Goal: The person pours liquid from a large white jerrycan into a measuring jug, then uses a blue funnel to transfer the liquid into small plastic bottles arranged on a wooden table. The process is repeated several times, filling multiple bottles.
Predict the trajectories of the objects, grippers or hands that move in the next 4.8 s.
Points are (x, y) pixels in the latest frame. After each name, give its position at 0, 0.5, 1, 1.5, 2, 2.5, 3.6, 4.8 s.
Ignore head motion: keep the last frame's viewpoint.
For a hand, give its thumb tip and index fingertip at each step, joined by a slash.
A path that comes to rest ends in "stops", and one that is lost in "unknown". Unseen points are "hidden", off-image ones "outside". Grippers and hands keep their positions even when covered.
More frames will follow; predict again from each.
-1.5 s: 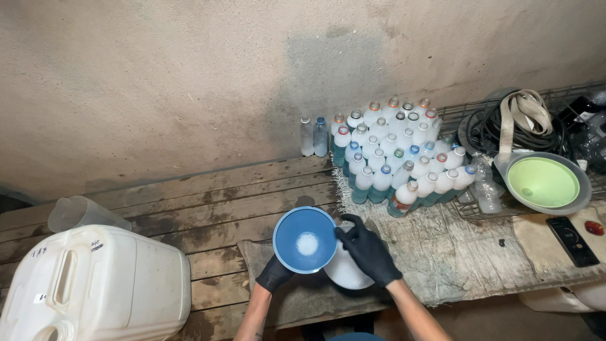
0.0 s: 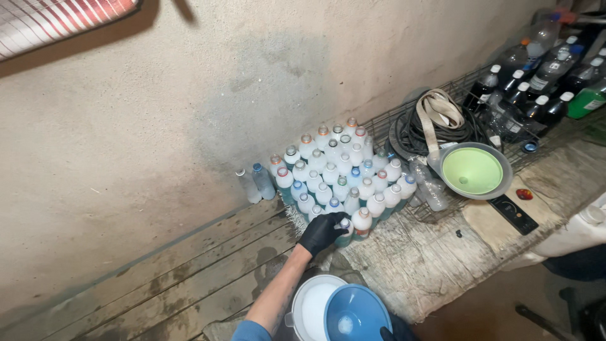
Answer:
blue funnel: hidden hidden (340, 299) (282, 301) (257, 321) (253, 313) (287, 299) (284, 297)
translucent measuring jug: (312, 306) (312, 306) (312, 306) (312, 306) (312, 306) (326, 308) (319, 321) (323, 316)
small clear bottle with white neck ring: (249, 187) (242, 177) (234, 227) (236, 324) hidden hidden hidden hidden
left hand: (346, 231)/(348, 217) (250, 180)/(237, 165) (239, 231)/(227, 220) (261, 317)/(244, 307) (258, 330)/(242, 312) (264, 332)/(245, 316) (291, 323)/(286, 312) (294, 321)/(283, 307)

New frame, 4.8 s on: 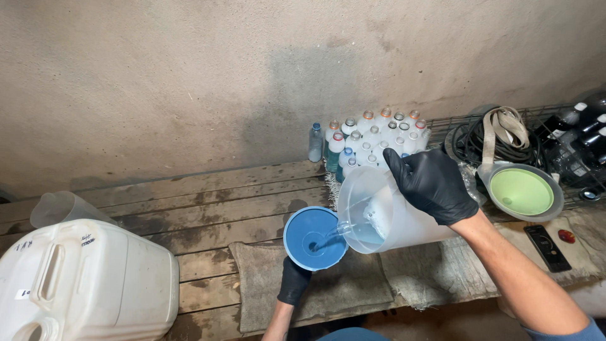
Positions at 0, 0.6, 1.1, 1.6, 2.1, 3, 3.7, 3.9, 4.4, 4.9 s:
translucent measuring jug: (388, 212) (394, 209) (392, 208) (389, 208) (390, 207) (390, 208) (388, 240) (381, 258) (363, 262) (350, 260)
left hand: (317, 260)/(311, 246) (318, 256)/(310, 240) (314, 264)/(307, 247) (311, 267)/(304, 249) (309, 269)/(303, 250) (307, 272)/(301, 251) (296, 277)/(290, 254) (289, 277)/(285, 254) (315, 260)/(310, 236) (317, 261)/(316, 240)
right hand: (388, 154)/(416, 188) (388, 144)/(410, 184) (387, 143)/(408, 183) (385, 145)/(408, 183) (382, 148)/(405, 185) (379, 148)/(404, 183) (449, 217)/(430, 225) (436, 246)/(425, 258) (403, 251)/(388, 256) (350, 240)/(346, 232)

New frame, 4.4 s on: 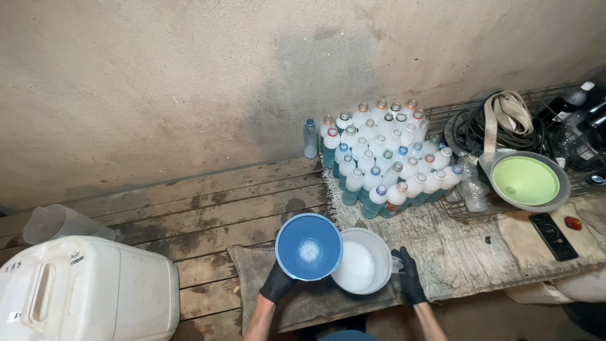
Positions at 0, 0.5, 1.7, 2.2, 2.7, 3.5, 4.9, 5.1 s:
blue funnel: (309, 247) (317, 251) hidden hidden (378, 262) (295, 253) (286, 257) (284, 256)
translucent measuring jug: (363, 261) (348, 262) (348, 262) (348, 262) (348, 262) (348, 262) (327, 240) (318, 238)
small blue-tinted bottle: (311, 138) (311, 138) (311, 138) (311, 134) (304, 176) hidden hidden hidden
left hand: (313, 263)/(307, 239) (315, 265)/(312, 243) (365, 204)/(362, 187) (314, 128)/(307, 127) (302, 180)/(295, 171) (295, 267)/(281, 253) (285, 272)/(283, 265) (285, 272)/(282, 265)
right hand: (404, 249)/(388, 254) (346, 244)/(342, 235) unknown

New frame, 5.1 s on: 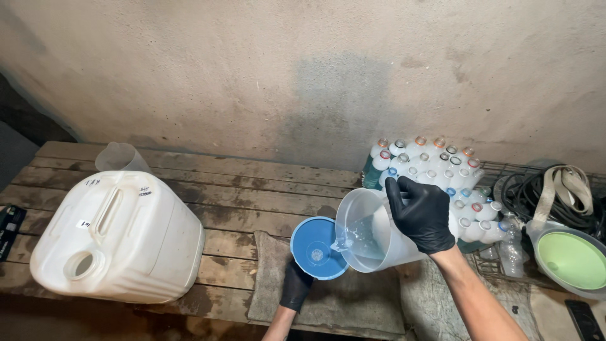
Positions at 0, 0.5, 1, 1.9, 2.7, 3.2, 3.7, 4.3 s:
translucent measuring jug: (381, 231) (376, 227) (385, 222) (397, 222) (403, 223) stops
right hand: (390, 181)/(404, 204) (381, 175)/(393, 197) (379, 171)/(393, 190) (389, 169)/(400, 188) (386, 171)/(401, 188) stops

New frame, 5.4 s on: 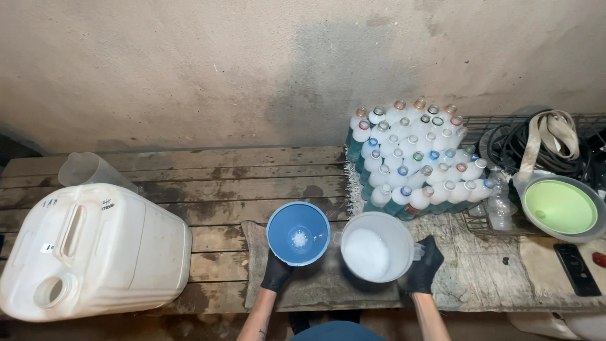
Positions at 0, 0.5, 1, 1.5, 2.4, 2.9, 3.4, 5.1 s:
blue funnel: (298, 234) (302, 237) (322, 237) (353, 232) (406, 284) (425, 280) (445, 277) (191, 202)
translucent measuring jug: (377, 247) (364, 255) stops
small blue-tinted bottle: hidden hidden hidden (311, 247) (412, 215) (467, 217) (481, 214) (473, 214)
left hand: (301, 250)/(291, 231) (300, 247)/(294, 227) (314, 243)/(313, 229) (322, 247)/(325, 236) (434, 212)/(441, 204) (488, 218)/(489, 209) (498, 215)/(506, 201) (205, 216)/(203, 220)
right hand: (428, 237)/(422, 258) (405, 250)/(400, 259) (387, 244)/(388, 235) (378, 241)/(374, 231) (415, 304)/(420, 291) unknown

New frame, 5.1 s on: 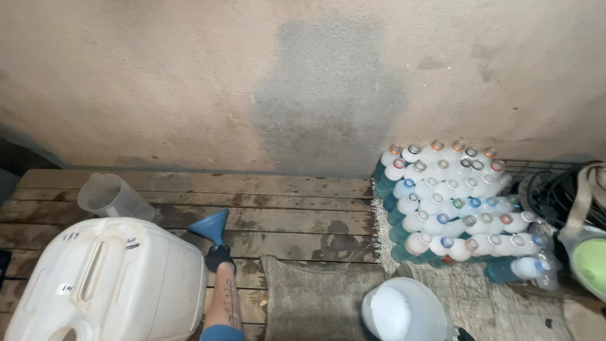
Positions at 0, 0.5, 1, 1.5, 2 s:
blue funnel: (211, 228) (261, 247) stops
left hand: (224, 244)/(221, 247) (356, 267)/(357, 250) (368, 257)/(365, 227) (324, 243)/(336, 228) (376, 259)/(374, 231)

